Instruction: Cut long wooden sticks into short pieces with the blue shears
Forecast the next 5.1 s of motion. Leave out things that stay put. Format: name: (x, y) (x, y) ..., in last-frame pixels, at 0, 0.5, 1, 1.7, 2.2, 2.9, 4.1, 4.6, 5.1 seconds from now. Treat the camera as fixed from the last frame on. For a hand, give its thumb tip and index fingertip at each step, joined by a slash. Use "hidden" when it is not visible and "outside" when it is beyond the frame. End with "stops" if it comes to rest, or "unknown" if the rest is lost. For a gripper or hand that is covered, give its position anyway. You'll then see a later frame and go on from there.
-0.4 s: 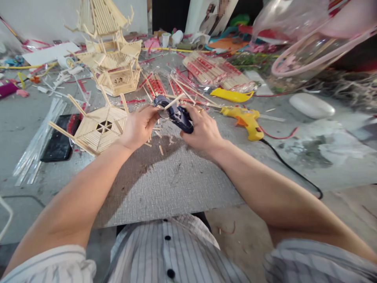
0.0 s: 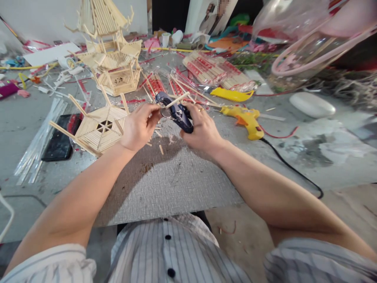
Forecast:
blue shears: (177, 112) (176, 113) (174, 113) (173, 115) (172, 116) (172, 116) (172, 83) (181, 85) (163, 92)
long wooden stick: (176, 101) (174, 100) (172, 97) (169, 100) (167, 101) (166, 102) (177, 61) (191, 60) (164, 64)
left hand: (160, 112)/(161, 113) (158, 110)/(161, 112) (158, 108)/(159, 113) (158, 111)/(156, 118) (157, 113)/(159, 116) (156, 113)/(161, 116) (172, 134)/(170, 118) (175, 136)/(169, 123) (151, 85)/(138, 81)
right hand: (184, 131)/(179, 105) (182, 132)/(178, 106) (180, 136)/(177, 109) (181, 137)/(178, 110) (181, 139)/(177, 112) (182, 138)/(177, 112) (157, 99)/(159, 109) (161, 101)/(163, 109) (160, 118)/(156, 113)

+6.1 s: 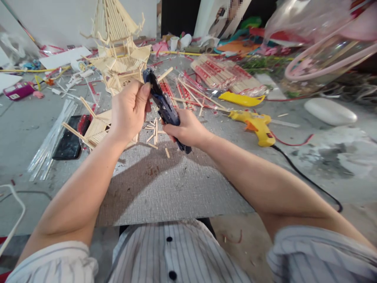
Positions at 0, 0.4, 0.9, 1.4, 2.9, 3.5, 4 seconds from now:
left hand: (150, 84)/(146, 105) (149, 88)/(146, 101) (152, 91)/(147, 105) (152, 88)/(144, 101) (150, 93)/(145, 109) (148, 96)/(145, 112) (151, 93)/(145, 112)
right hand: (164, 128)/(165, 126) (166, 125)/(168, 122) (163, 129)/(169, 129) (158, 131)/(162, 116) (167, 129)/(164, 105) (167, 125)/(166, 109) (166, 125)/(165, 111)

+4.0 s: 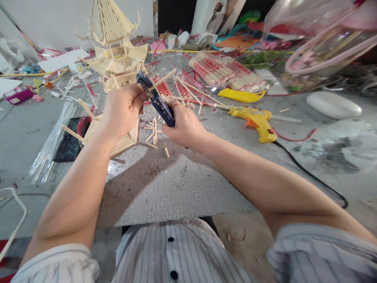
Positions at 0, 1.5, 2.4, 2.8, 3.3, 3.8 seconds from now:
blue shears: (159, 102) (197, 147) (193, 146) (193, 146) (195, 144) (174, 115)
long wooden stick: (163, 79) (182, 128) (178, 128) (178, 127) (179, 126) (166, 86)
left hand: (147, 93)/(142, 112) (175, 139)/(169, 141) (174, 142)/(167, 143) (173, 142)/(167, 143) (174, 138)/(169, 140) (155, 106)/(154, 110)
right hand: (164, 125)/(163, 110) (188, 155)/(206, 164) (186, 154)/(205, 163) (187, 154)/(203, 163) (186, 152)/(201, 159) (174, 133)/(178, 126)

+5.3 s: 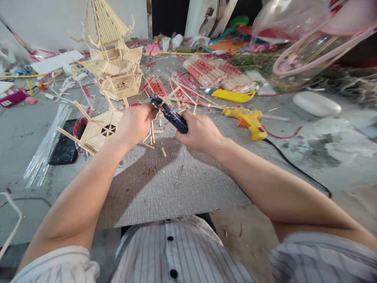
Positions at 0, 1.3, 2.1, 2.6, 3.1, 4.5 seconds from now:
blue shears: (172, 116) (191, 132) (190, 120) (186, 123) (184, 101) (173, 90)
left hand: (155, 111)/(154, 118) (166, 134)/(162, 137) (163, 134)/(159, 134) (165, 129)/(161, 133) (174, 127)/(166, 130) (166, 119)/(160, 122)
right hand: (179, 131)/(179, 126) (185, 139)/(187, 144) (188, 124)/(177, 133) (188, 131)/(180, 133) (201, 113)/(204, 127) (211, 131)/(209, 129)

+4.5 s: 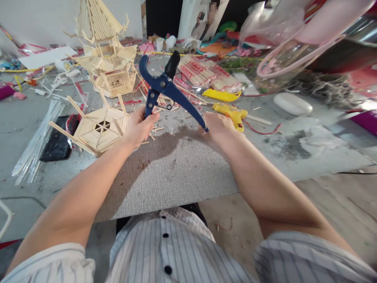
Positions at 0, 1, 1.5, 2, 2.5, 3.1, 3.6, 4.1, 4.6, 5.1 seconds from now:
blue shears: (165, 86) (172, 90) (176, 92) (187, 92) (249, 57) (256, 68) (227, 72) (206, 85) (206, 86) (210, 84)
short wooden stick piece: (230, 128) (230, 128) (230, 128) (230, 128) (230, 128) (201, 110) (167, 88) (165, 111) (169, 112) (167, 126)
left hand: (158, 115)/(153, 118) (163, 117)/(157, 121) (166, 120)/(161, 123) (164, 106)/(168, 101) (166, 92)/(167, 89) (178, 121)/(176, 120) (160, 97)/(160, 102) (163, 117)/(162, 123) (165, 120)/(164, 124) (163, 128)/(160, 128)
right hand: (201, 128)/(200, 126) (186, 122)/(181, 119) (197, 102)/(176, 121) (186, 135)/(177, 121) (219, 114)/(229, 100) (205, 112)/(208, 113) (199, 120)/(197, 107) (188, 131)/(190, 119) (193, 123)/(197, 120) (194, 123)/(196, 116)

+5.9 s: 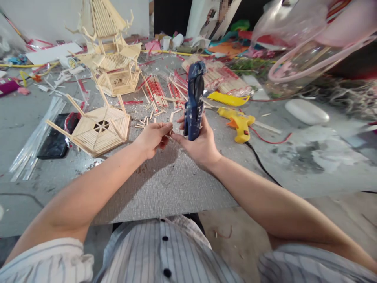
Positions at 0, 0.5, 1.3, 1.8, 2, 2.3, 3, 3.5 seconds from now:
blue shears: (195, 101) (194, 103) (185, 110) (190, 103) (193, 96) (185, 113) (178, 119) (179, 118)
short wooden stick piece: (171, 119) (175, 122) (173, 124) (167, 120) (161, 113) (158, 109) (163, 109) (164, 108)
left hand: (172, 124)/(170, 133) (175, 128)/(172, 134) (176, 132)/(172, 137) (170, 127)/(168, 132) (164, 122)/(162, 126) (159, 116)/(158, 121) (159, 122)/(158, 124) (161, 119)/(159, 126)
right hand: (172, 137)/(182, 117) (173, 137)/(180, 117) (173, 139)/(177, 120) (177, 134)/(182, 114) (187, 128)/(189, 108) (191, 133)/(189, 109) (187, 135)/(183, 113) (188, 134)/(185, 110)

